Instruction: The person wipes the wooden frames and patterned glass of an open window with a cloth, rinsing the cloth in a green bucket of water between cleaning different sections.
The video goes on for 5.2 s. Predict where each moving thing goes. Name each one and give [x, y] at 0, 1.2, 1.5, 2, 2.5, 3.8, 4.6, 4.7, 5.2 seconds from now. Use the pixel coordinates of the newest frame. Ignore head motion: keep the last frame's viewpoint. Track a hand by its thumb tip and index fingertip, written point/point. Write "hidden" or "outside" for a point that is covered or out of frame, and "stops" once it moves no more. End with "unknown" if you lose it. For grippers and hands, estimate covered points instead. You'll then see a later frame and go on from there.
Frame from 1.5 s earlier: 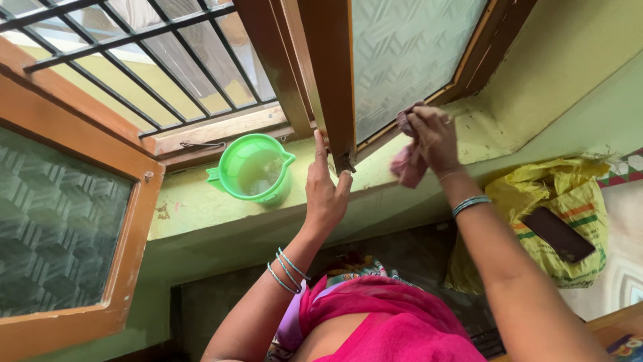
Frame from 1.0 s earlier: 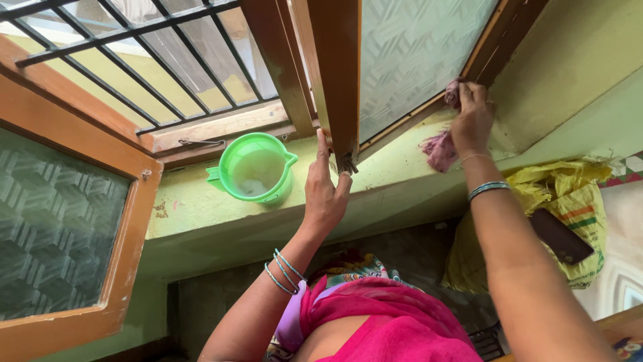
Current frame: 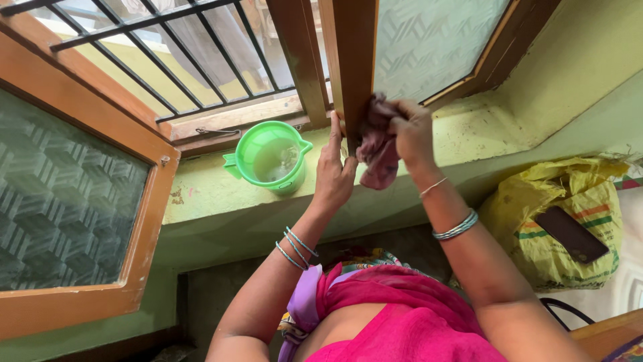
pink cleaning cloth: [378, 146] [398, 156] [371, 79] [365, 135] [357, 99] [335, 94] [361, 191] [369, 172] [361, 142]
wooden window shutter with patterned glass: [417, 52] [428, 53] [424, 41] [420, 44] [421, 47] [407, 51] [410, 70] stops
left hand: [353, 158]/[331, 113] [370, 161]/[370, 153] [332, 133]/[338, 114] [327, 128]/[341, 112] [323, 127]/[339, 112] [324, 152]/[347, 144] [325, 168]/[343, 164] [326, 168]/[344, 164] [336, 154]/[341, 137]
right hand: [392, 123]/[380, 109] [405, 151]/[422, 126] [382, 92]/[387, 72] [365, 140]/[358, 137] [364, 105]/[365, 90] [325, 120]/[320, 113] [371, 189]/[357, 186] [379, 172]/[372, 163] [355, 145]/[363, 128]

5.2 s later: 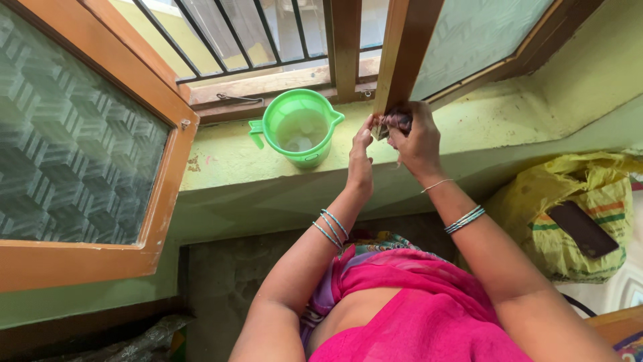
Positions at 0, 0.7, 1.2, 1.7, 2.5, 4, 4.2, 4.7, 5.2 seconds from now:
pink cleaning cloth: [397, 122] [413, 139] [399, 119] [429, 123] [400, 161] [434, 123] [403, 136] [499, 89] [463, 96]
left hand: [366, 133]/[371, 116] [368, 129]/[373, 115] [373, 127]/[374, 114] [365, 129]/[370, 117] [367, 133]/[375, 123] [361, 134]/[367, 121] [366, 136]/[367, 122] [374, 149]/[369, 140] [375, 147]/[376, 140]
right hand: [390, 124]/[402, 106] [415, 121]/[415, 116] [392, 124]/[401, 134] [433, 109]/[431, 106] [404, 152]/[403, 148] [440, 124]/[453, 104] [413, 141]/[422, 113] [511, 88]/[521, 70] [466, 103]/[477, 85]

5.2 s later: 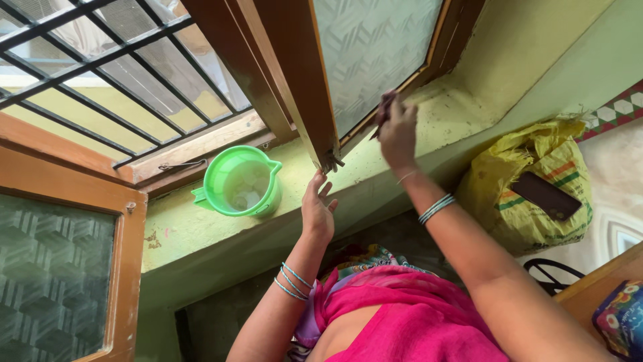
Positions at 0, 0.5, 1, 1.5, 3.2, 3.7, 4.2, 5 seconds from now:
pink cleaning cloth: [385, 109] [341, 174] [462, 49] [428, 78] hidden outside [442, 71] [424, 93]
wooden window shutter with patterned glass: [367, 65] [363, 76] [361, 68] [364, 65] [356, 51] [356, 51] [356, 51] [358, 58]
left hand: [317, 179]/[320, 169] [315, 179]/[319, 169] [313, 176]/[303, 161] [320, 173]/[309, 157] [333, 192]/[327, 185] [332, 183]/[318, 175] [336, 179]/[320, 169] [335, 185]/[320, 162]
right hand: [389, 114]/[394, 96] [350, 178]/[343, 154] [472, 54]/[491, 34] [420, 87]/[438, 68] unknown

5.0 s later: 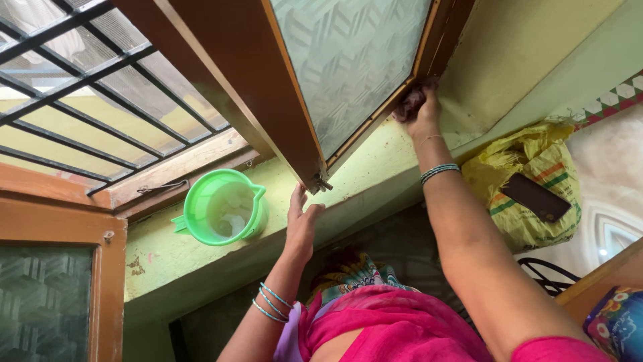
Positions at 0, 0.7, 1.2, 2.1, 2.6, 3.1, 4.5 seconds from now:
pink cleaning cloth: [410, 104] [338, 180] [391, 122] [384, 134] [347, 198] [382, 230] [492, 231]
wooden window shutter with patterned glass: [337, 75] [344, 82] [350, 74] [360, 88] [371, 102] [414, 132] [495, 131]
left hand: [319, 207]/[303, 182] [313, 208]/[306, 181] [319, 209]/[302, 183] [321, 212]/[305, 182] [320, 221]/[313, 196] [353, 232]/[357, 209] [437, 246]/[446, 217]
right hand: [429, 81]/[418, 95] [346, 161]/[350, 170] [403, 104]/[393, 103] [397, 118]/[388, 125] [346, 177]/[344, 186] [390, 205]/[378, 208] [511, 212]/[495, 224]

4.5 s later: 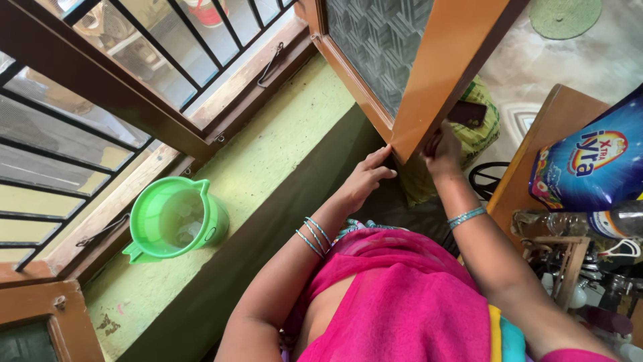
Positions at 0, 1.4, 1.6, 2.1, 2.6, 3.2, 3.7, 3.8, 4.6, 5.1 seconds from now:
pink cleaning cloth: [432, 143] [542, 48] outside [446, 78] [481, 14] [449, 85] [446, 43] [441, 40] [324, 39] [311, 19]
wooden window shutter with patterned glass: [397, 55] outside outside outside outside outside outside stops
left hand: [391, 174]/[389, 146] [387, 83]/[386, 85] [378, 62]/[391, 70] [376, 63]/[404, 62] [377, 56]/[404, 57] [379, 58]/[408, 60] [365, 69]/[389, 69] [358, 76]/[380, 75] [303, 126]/[322, 118] [293, 138]/[310, 128]
right hand: [439, 119]/[432, 136] [560, 62]/[564, 40] [528, 18]/outside [445, 95]/[436, 86] [471, 30]/[466, 28] [452, 101]/[440, 95] [447, 71]/[438, 53] [437, 65]/[431, 45] [324, 30]/[325, 26] [313, 44]/[311, 37]

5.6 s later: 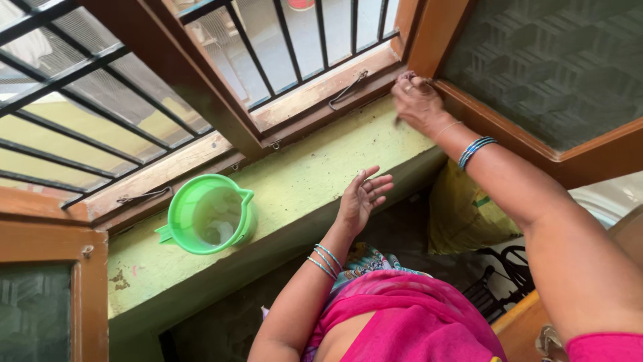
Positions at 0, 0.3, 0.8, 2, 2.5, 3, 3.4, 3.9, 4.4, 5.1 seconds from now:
pink cleaning cloth: [407, 77] [420, 88] [481, 125] [443, 199] [385, 233] [378, 222] [360, 237] [399, 156] [371, 122] [387, 111]
left hand: [362, 173]/[378, 168] [367, 173]/[384, 168] [382, 175]/[398, 171] [391, 197]/[402, 192] [371, 216]/[374, 216] [345, 217]/[350, 208] [360, 222]/[360, 184] [394, 154]/[381, 149] [316, 73]/[306, 72] [368, 79]/[367, 60]
right hand: [398, 105]/[401, 94] [417, 112]/[411, 95] [481, 146]/[476, 127] [451, 200]/[455, 193] [387, 222]/[393, 208] [396, 220]/[401, 201] [395, 191]/[402, 176] [409, 173]/[413, 126] [441, 148]/[444, 140] [391, 120]/[394, 60]

